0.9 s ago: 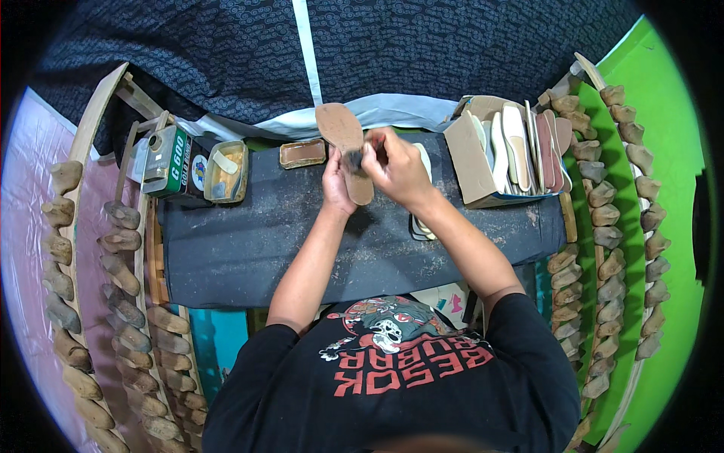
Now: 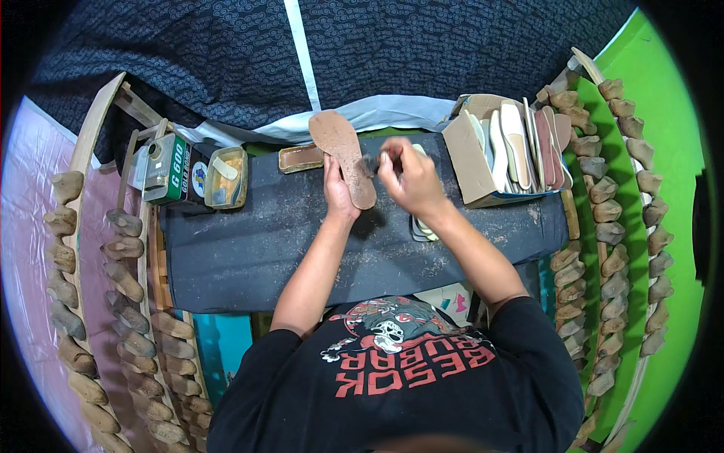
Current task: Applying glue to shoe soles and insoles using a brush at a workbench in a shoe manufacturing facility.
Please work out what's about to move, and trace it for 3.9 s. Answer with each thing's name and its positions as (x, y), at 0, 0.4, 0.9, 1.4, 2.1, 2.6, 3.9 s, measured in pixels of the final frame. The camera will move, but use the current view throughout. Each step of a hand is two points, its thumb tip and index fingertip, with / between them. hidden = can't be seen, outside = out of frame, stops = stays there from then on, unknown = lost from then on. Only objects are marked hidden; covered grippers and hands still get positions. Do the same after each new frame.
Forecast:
brown shoe sole: (346, 157) (352, 159) (324, 174) (282, 206) (324, 197) (358, 191) (298, 353)
glue brush: (377, 164) (377, 155) (361, 167) (315, 152) stops
left hand: (330, 155)/(333, 139) (337, 156)/(340, 140) (312, 174)/(313, 158) (272, 211)/(272, 194) (312, 201)/(316, 184) (346, 196)/(348, 179) (267, 385)/(269, 366)
right hand: (383, 158)/(388, 149) (388, 147)/(392, 139) (385, 158)/(384, 153) (334, 138)/(334, 140) (361, 195)/(358, 194) (381, 210)/(374, 199) (317, 322)/(314, 330)

